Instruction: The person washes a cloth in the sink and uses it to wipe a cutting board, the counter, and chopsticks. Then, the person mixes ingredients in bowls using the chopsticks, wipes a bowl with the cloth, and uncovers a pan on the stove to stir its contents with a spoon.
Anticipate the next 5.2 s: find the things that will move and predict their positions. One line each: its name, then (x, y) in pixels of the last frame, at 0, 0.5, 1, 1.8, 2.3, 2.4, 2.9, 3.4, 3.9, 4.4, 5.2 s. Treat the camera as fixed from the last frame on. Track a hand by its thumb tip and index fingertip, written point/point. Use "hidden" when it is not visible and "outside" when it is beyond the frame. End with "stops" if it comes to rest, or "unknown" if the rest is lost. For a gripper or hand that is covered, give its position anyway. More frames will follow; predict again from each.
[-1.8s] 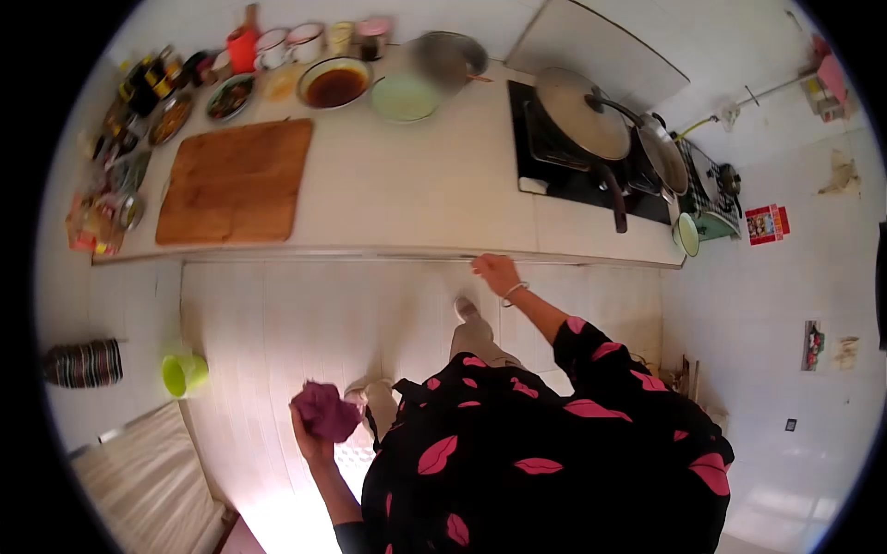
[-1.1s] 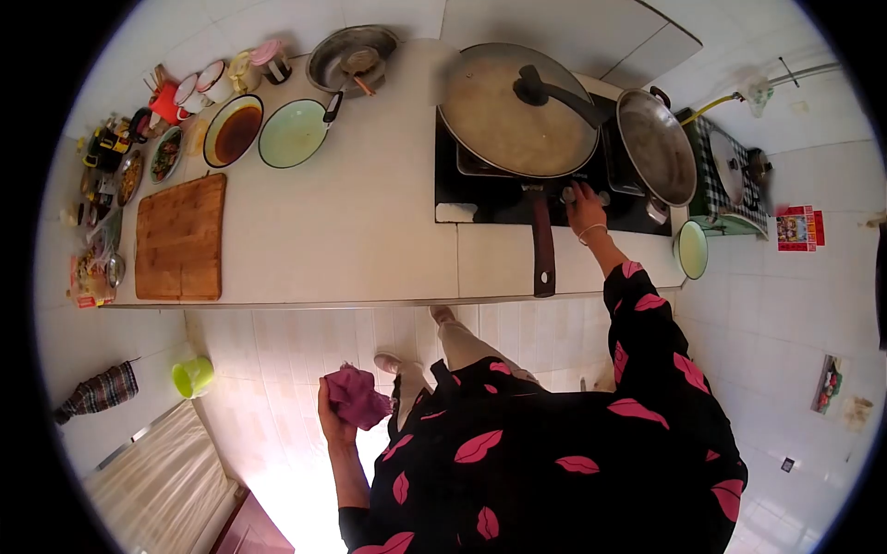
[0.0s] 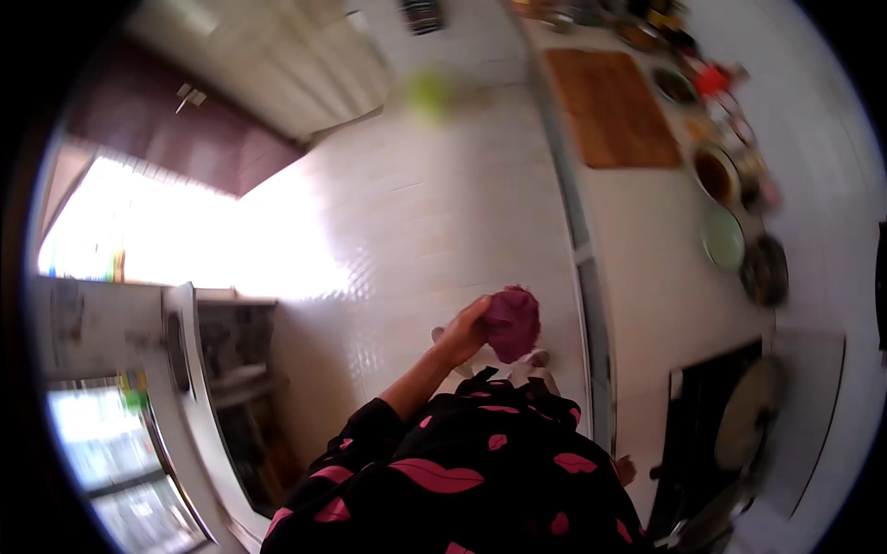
purple cloth: (511, 323) (287, 316) (212, 295) (165, 345) (170, 345) (175, 346) (190, 352) (177, 354) (189, 347) (178, 355) (189, 352)
left hand: (484, 296)/(507, 298) (270, 315)/(285, 307) (201, 314)/(206, 310) (160, 364)/(163, 361) (163, 360)/(166, 358) (166, 360)/(174, 361) (178, 360)/(189, 360) (183, 353)/(184, 351) (182, 357)/(190, 357) (182, 355)/(183, 350) (181, 360)/(193, 360)
right hand: (615, 458)/(625, 457) (357, 285)/(357, 294) (212, 271)/(217, 281) (158, 329)/(163, 330) (169, 332)/(173, 329) (176, 333)/(178, 329) (196, 338)/(195, 340) (168, 357)/(169, 356) (190, 342)/(191, 343) (171, 357)/(174, 356) (192, 341)/(192, 344)

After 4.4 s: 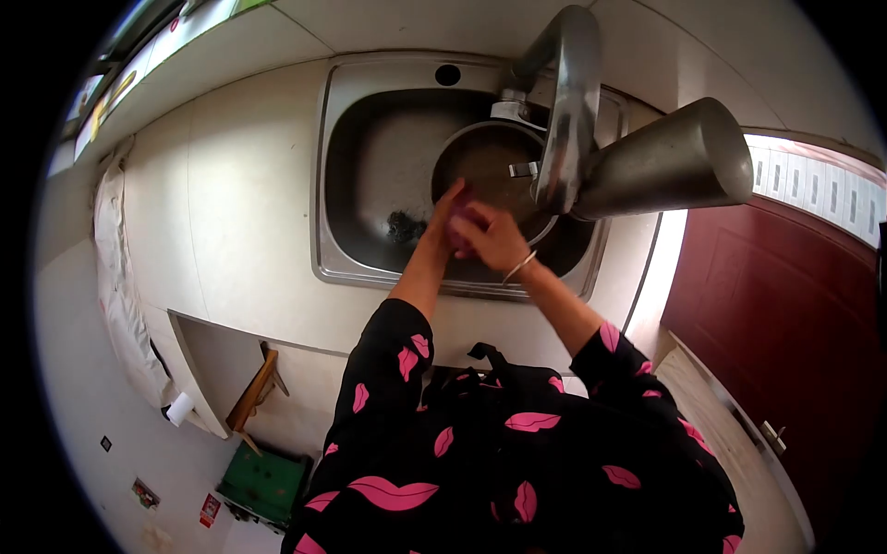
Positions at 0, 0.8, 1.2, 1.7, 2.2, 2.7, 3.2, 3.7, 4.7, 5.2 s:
purple cloth: (462, 222) (467, 193) (480, 223) (475, 216) (481, 255) (502, 237) (489, 229) (405, 335) outside outside
left hand: (461, 180)/(476, 197) (445, 185)/(442, 192) (456, 183)/(479, 190) (462, 185)/(488, 186) (513, 250)/(518, 231) (495, 240)/(497, 220) (490, 238)/(485, 220) (399, 345)/(413, 333) outside outside
right hand: (456, 224)/(458, 221) (497, 209)/(492, 194) (481, 214)/(482, 205) (498, 224)/(492, 188) (497, 223)/(484, 199) (502, 242)/(508, 238) (501, 224)/(504, 221) (397, 320)/(395, 317) outside/(411, 552) outside

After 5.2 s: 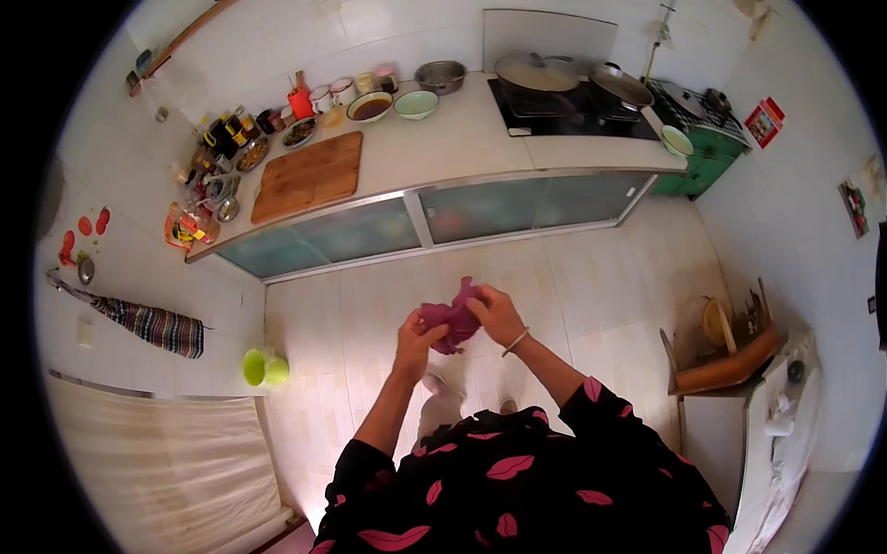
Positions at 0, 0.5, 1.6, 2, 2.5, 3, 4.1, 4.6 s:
purple cloth: (453, 319) (338, 217) (309, 171) (263, 183) (322, 152) (271, 170) (329, 168) (268, 177)
left hand: (444, 326)/(440, 308) (315, 229)/(315, 227) (255, 195)/(254, 193) stops
right hand: (470, 299)/(469, 297) (346, 175)/(352, 177) (305, 183)/(314, 162) (257, 187)/(257, 177) (322, 150)/(324, 138) (268, 172)/(266, 162) (328, 173)/(329, 158) (265, 178)/(265, 170)

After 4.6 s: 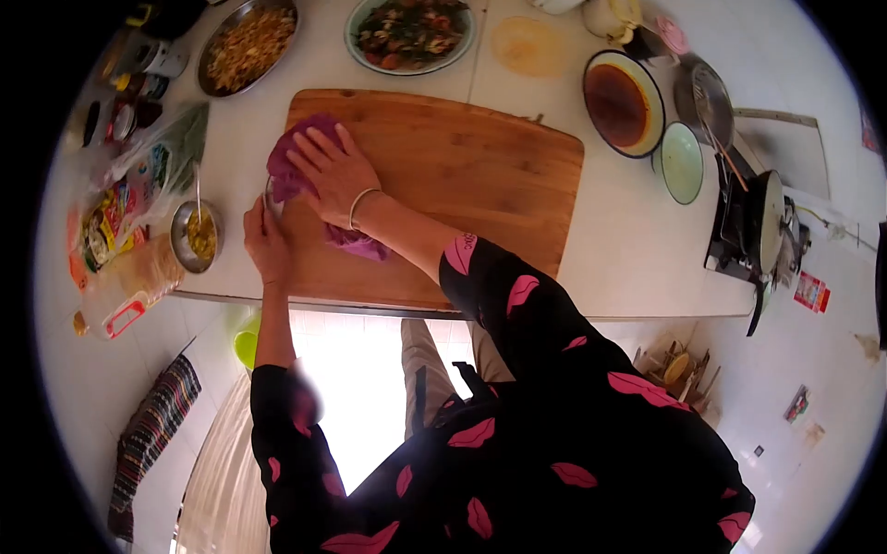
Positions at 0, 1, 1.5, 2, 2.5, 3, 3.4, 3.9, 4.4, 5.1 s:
purple cloth: (313, 180) (327, 146) (381, 289) (394, 177) (429, 274) (553, 188) (484, 264) (314, 237) (400, 180) (534, 167)
right hand: (307, 188)/(300, 147) (301, 146)/(299, 106) (382, 310)/(359, 279) (395, 180)/(396, 136) (436, 292)/(422, 250) (539, 179)/(552, 143) (474, 283)/(476, 236) (303, 241)/(283, 210) (396, 187)/(386, 136) (517, 172)/(553, 125)

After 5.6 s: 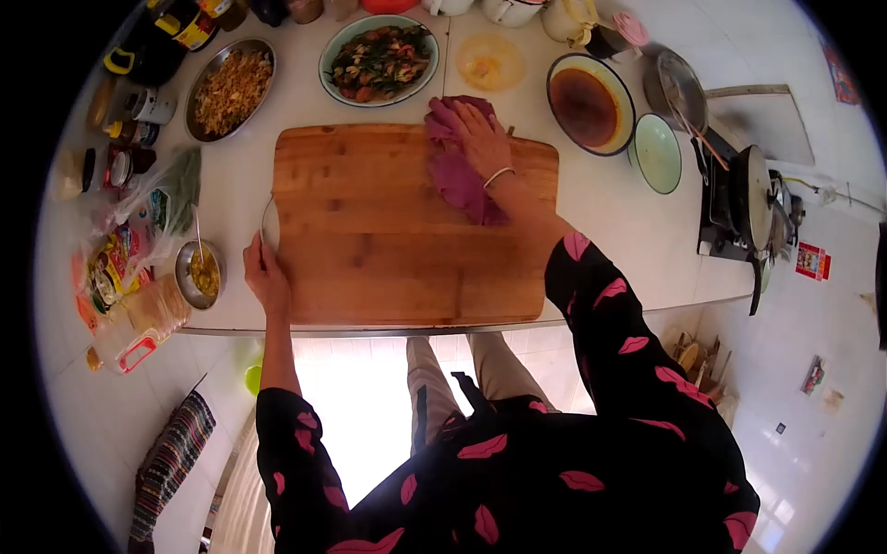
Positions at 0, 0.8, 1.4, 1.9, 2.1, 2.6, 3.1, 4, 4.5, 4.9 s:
purple cloth: (462, 159) (618, 264) (594, 205) (655, 263) (640, 277) (616, 256) (616, 256) (626, 246) stops
slotted metal spoon with black handle: hidden (684, 119) (684, 119) (684, 119) (684, 119) (684, 119) (684, 119) (684, 119) (692, 114) (709, 118)
left hand: (264, 246)/(260, 231) (267, 245)/(260, 232) (260, 246)/(254, 230) (307, 263)/(290, 250) (364, 272)/(349, 250) (397, 279)/(380, 253) (401, 285)/(395, 269) (498, 269)/(493, 259) (503, 274)/(491, 266) (512, 273)/(498, 266)
right hand: (465, 146)/(460, 111) (615, 262)/(643, 245) (604, 206)/(619, 181) (664, 259)/(683, 250) (649, 273)/(670, 259) (626, 254)/(637, 227) (628, 256)/(638, 227) (713, 183)/(700, 181) (702, 143)/(694, 150) (724, 147)/(714, 152)

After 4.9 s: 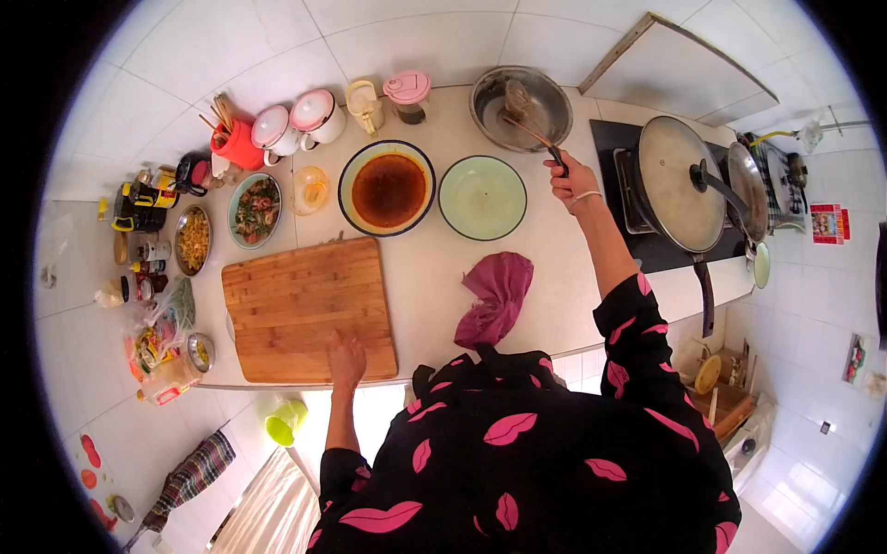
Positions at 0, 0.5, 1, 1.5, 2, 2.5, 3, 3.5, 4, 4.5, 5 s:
slotted metal spoon with black handle: (534, 125) (542, 123) (527, 126) (537, 128) (546, 119) (554, 111) (551, 115) (544, 131) (546, 133) (546, 133) hidden
pair of wooden chopsticks: (529, 133) (529, 133) (529, 133) (529, 133) (529, 133) (529, 133) (540, 140) (547, 147) (453, 229) (318, 479) outside
left hand: (358, 344)/(354, 339) (357, 343)/(353, 337) (472, 253)/(476, 242) (483, 256)/(487, 253) (494, 234)/(498, 235) (562, 165)/(564, 165) (559, 166)/(564, 162) (541, 205)/(551, 199) (452, 307)/(464, 295) (367, 515)/(370, 503) outside
right hand: (562, 150)/(550, 163) (576, 158)/(554, 165) (552, 178)/(553, 186) (560, 181)/(567, 188) (571, 152)/(577, 162) (583, 141)/(594, 152) (583, 142)/(592, 154) (575, 157)/(576, 170) (531, 277)/(531, 258) (485, 340)/(481, 323) (471, 330)/(453, 318)

